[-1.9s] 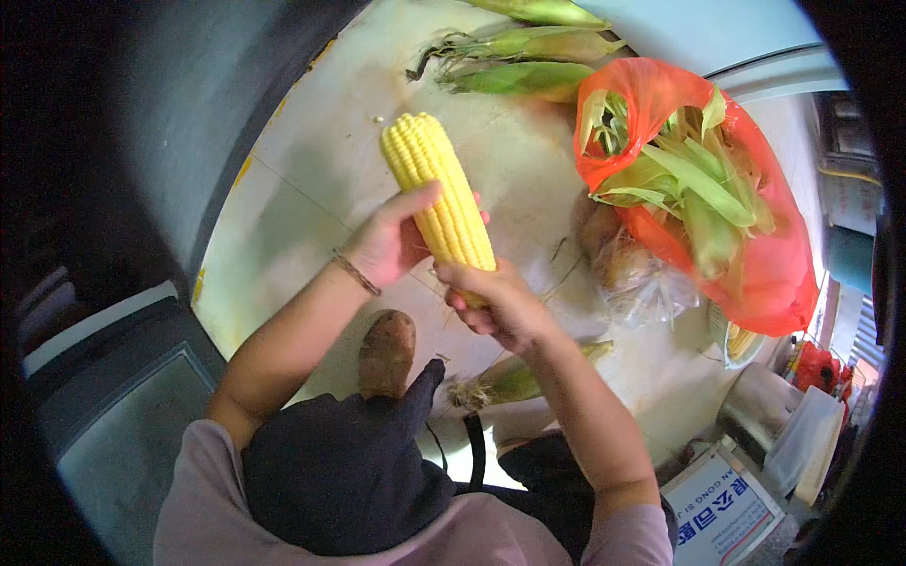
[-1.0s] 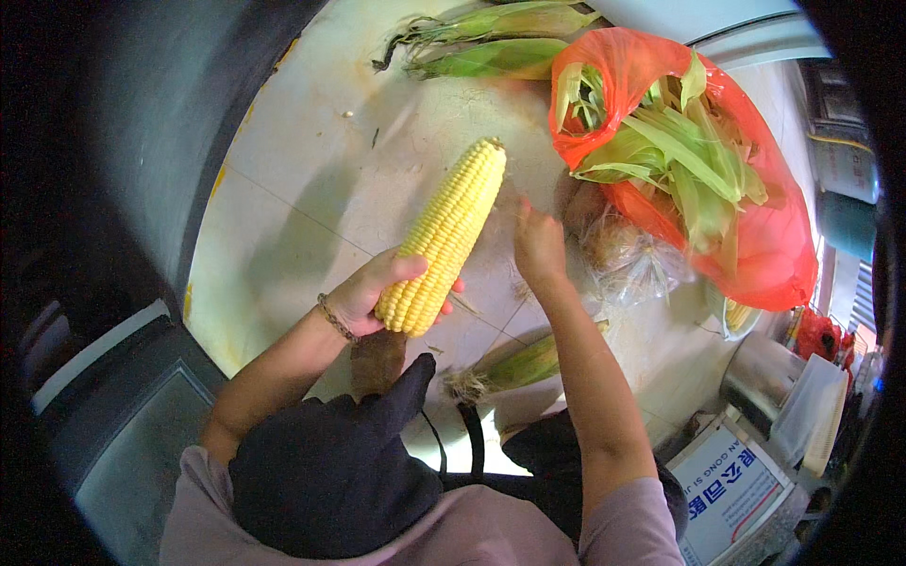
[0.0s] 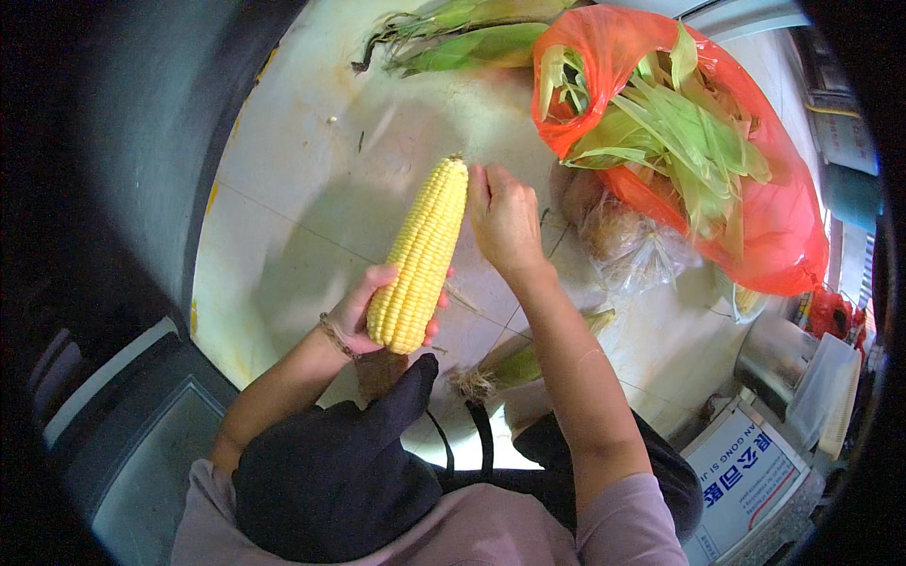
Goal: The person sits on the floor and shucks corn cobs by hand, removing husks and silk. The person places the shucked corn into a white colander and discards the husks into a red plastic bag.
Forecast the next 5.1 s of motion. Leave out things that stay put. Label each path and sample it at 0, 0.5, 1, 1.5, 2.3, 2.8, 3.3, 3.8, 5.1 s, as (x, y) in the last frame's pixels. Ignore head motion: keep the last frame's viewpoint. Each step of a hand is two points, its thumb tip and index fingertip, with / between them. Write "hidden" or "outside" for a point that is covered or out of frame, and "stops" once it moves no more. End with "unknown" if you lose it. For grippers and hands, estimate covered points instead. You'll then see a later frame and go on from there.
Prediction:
shucked yellow corn cob: (420, 255) (406, 249) (399, 251) (385, 245) (425, 246) (427, 240) (428, 243) (451, 216) (449, 246)
left hand: (389, 264)/(447, 274) (361, 250)/(443, 269) (352, 253)/(438, 279) (336, 250)/(420, 272) (421, 269)/(433, 267) (429, 262)/(438, 263) (429, 272)/(434, 257) (453, 287)/(418, 232) (398, 152)/(425, 171)
right hand: (469, 171)/(482, 189) (464, 177)/(466, 190) (446, 166)/(457, 190) (480, 167)/(458, 201) (461, 208)/(498, 219) (494, 186)/(502, 207) (494, 171)/(488, 197) (429, 227)/(440, 220) (477, 214)/(403, 257)

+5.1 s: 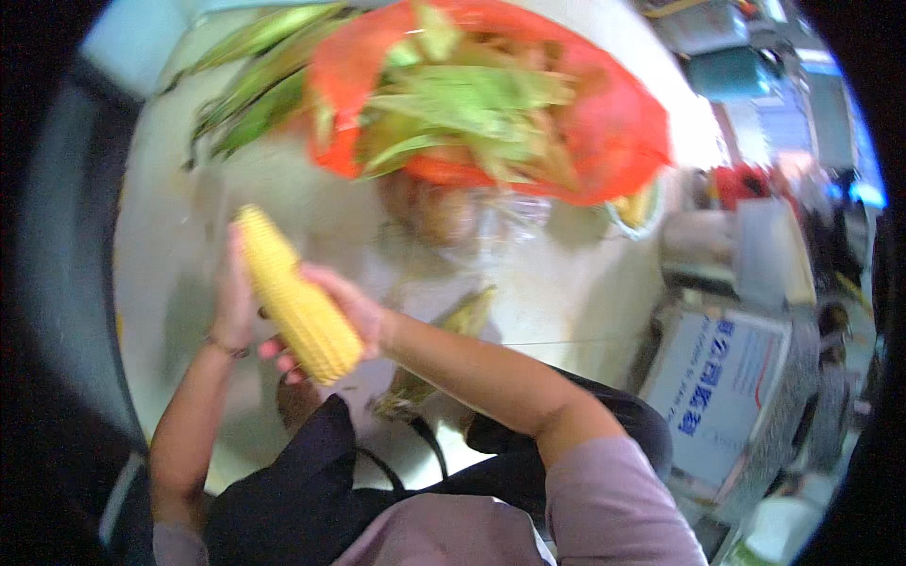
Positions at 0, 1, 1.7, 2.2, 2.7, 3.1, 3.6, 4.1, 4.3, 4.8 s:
shucked yellow corn cob: (299, 297) (657, 198) stops
shucked yellow corn cob: hidden (639, 169) (639, 169) (639, 169) (629, 161) (592, 287) (546, 305) (595, 300) (588, 307) (582, 310)
left hand: (230, 234)/(263, 239) (453, 318)/(448, 309) (471, 326)/(464, 322) (461, 316)/(455, 314) (476, 315)/(471, 312) (507, 280)/(503, 280) (536, 245)/(519, 257) (489, 283)/(474, 292) (543, 264)/(536, 267) (568, 242)/(548, 250)
right hand: (302, 261)/(262, 323) (658, 210)/(673, 207) (628, 207)/(629, 207) (528, 300)/(524, 297) (620, 166)/(636, 171) (621, 304)/(575, 284) (571, 314)/(517, 300) (588, 307)/(577, 282) (596, 315)/(568, 298) (589, 316)/(562, 307)

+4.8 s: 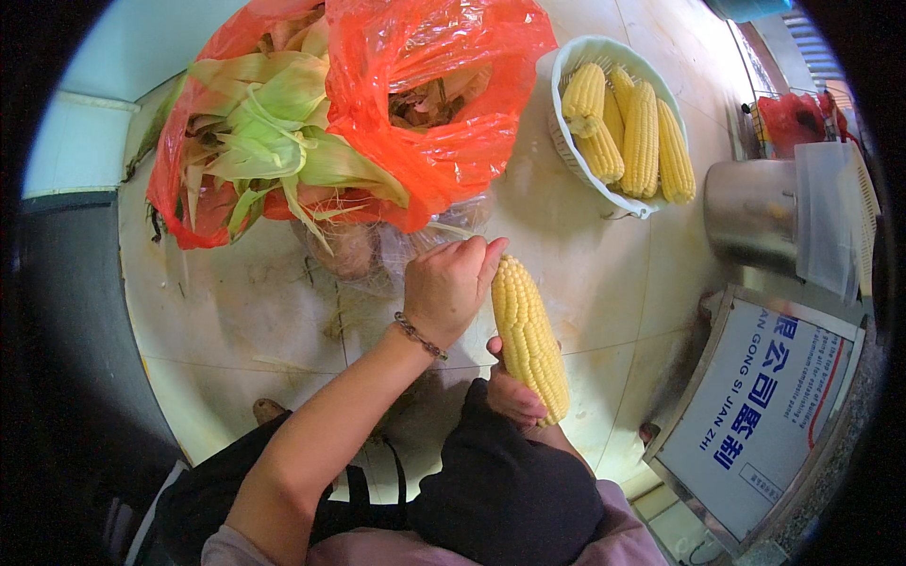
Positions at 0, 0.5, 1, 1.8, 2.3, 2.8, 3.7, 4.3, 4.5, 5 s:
shucked yellow corn cob: (528, 340) (566, 326) (589, 320) (523, 303) (624, 120) stops
shucked yellow corn cob: (640, 139) (640, 139) (640, 139) (640, 139) (640, 139) (641, 130) (520, 315) (478, 339) (488, 328) (529, 317)
left hand: (498, 244)/(477, 257) (474, 267)/(475, 277) (466, 270)/(457, 279) (482, 277)/(473, 288) (449, 310)/(438, 321) (452, 323)/(445, 325) (438, 251)/(456, 234) (413, 227)/(447, 258) (457, 260)/(459, 295) (441, 251)/(444, 279)
right hand: (557, 337)/(493, 339) (559, 335)/(536, 319) (580, 334)/(572, 313) (559, 340)/(499, 329) (650, 154)/(663, 147) (624, 184)/(652, 163) (540, 370)/(481, 338) (542, 366)/(475, 399) (550, 358)/(477, 385) (578, 344)/(511, 355)

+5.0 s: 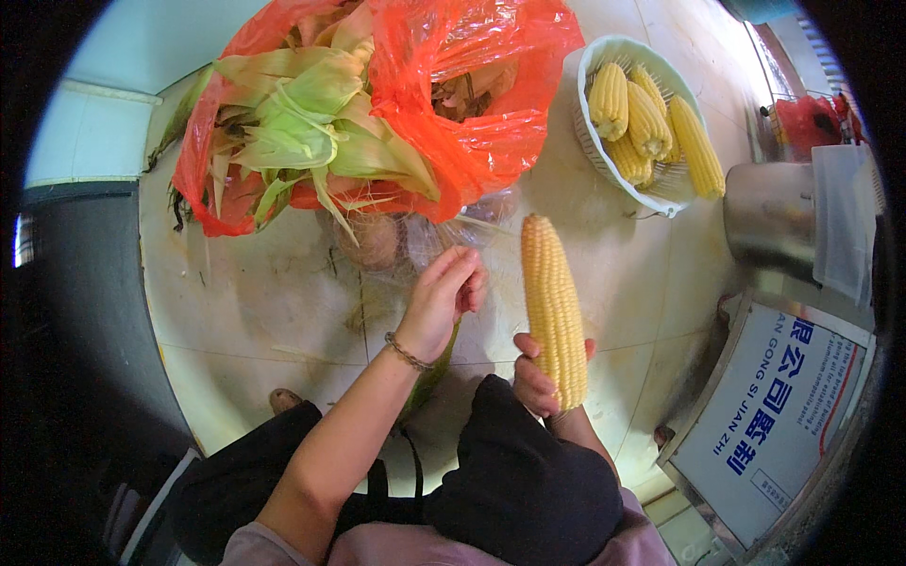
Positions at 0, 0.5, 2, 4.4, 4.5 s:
shucked yellow corn cob: (553, 313) (524, 288) (685, 164) (400, 154) (400, 154)
ear of corn with green husk: (432, 369) (432, 369) (432, 369) (86, 359) (89, 356)
left hand: (469, 244)/(471, 272) (444, 245)/(446, 268) (463, 315)/(445, 322) (161, 322)/(163, 308) (162, 323)/(163, 308)
right hand: (601, 341)/(535, 350) (499, 334)/(520, 305) (669, 190)/(682, 183) (164, 319)/(163, 299) (165, 319)/(164, 299)

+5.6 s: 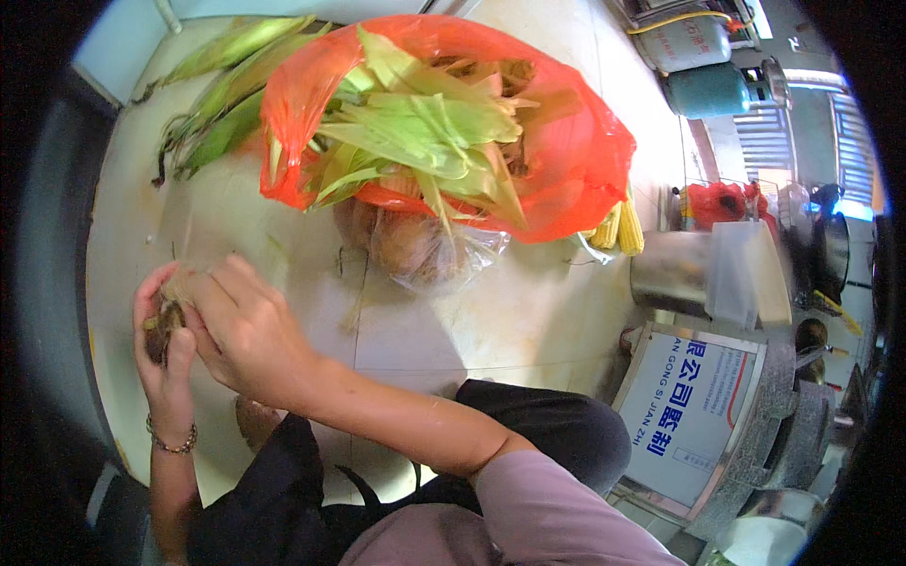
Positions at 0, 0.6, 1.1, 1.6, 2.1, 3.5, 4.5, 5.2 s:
ear of corn with green husk: (170, 325) (175, 286) (139, 297) (187, 324) (169, 356) (251, 358) (210, 320) (183, 330)
left hand: (164, 324)/(166, 286) (198, 286)/(176, 235) (145, 241)/(162, 262) (146, 235)/(174, 262) (159, 272)/(190, 179) (236, 393)/(220, 363) (234, 332)/(210, 274) (176, 299)/(190, 288)
right hand: (194, 316)/(189, 291) (237, 220)/(223, 238) (170, 285)/(197, 302) (278, 326)/(293, 325) (204, 268)/(213, 259) (304, 290)/(315, 297) (269, 323)/(272, 289) (225, 291)/(223, 280)

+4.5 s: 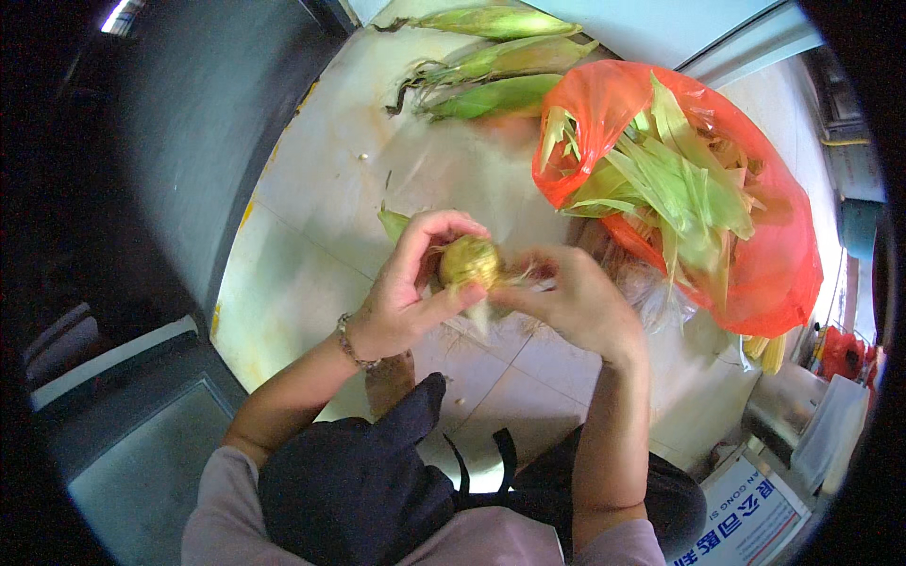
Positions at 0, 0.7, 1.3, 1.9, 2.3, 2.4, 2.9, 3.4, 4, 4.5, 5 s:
ear of corn with green husk: (469, 266) (445, 260) (439, 289) (422, 276) (420, 255) (414, 242) (386, 237) (413, 235) (437, 264) (447, 319) (454, 319)
left hand: (474, 286)/(471, 222) (418, 226)/(435, 223) (436, 232)/(442, 237) (385, 221)/(398, 220) (429, 263)/(417, 222) (421, 239)/(409, 201) (380, 184)/(378, 193) (427, 191)/(423, 196) (456, 239)/(445, 238) (491, 325)/(485, 322) (505, 364)/(498, 354)
right hand: (501, 293)/(510, 263) (481, 245)/(479, 233) (459, 267)/(468, 275) (471, 223)/(469, 257) (463, 219)/(469, 266) (448, 237)/(454, 290) (394, 268)/(399, 296) (471, 262)/(486, 239) (484, 216)/(479, 235) (476, 196)/(478, 240) (506, 233)/(502, 248)

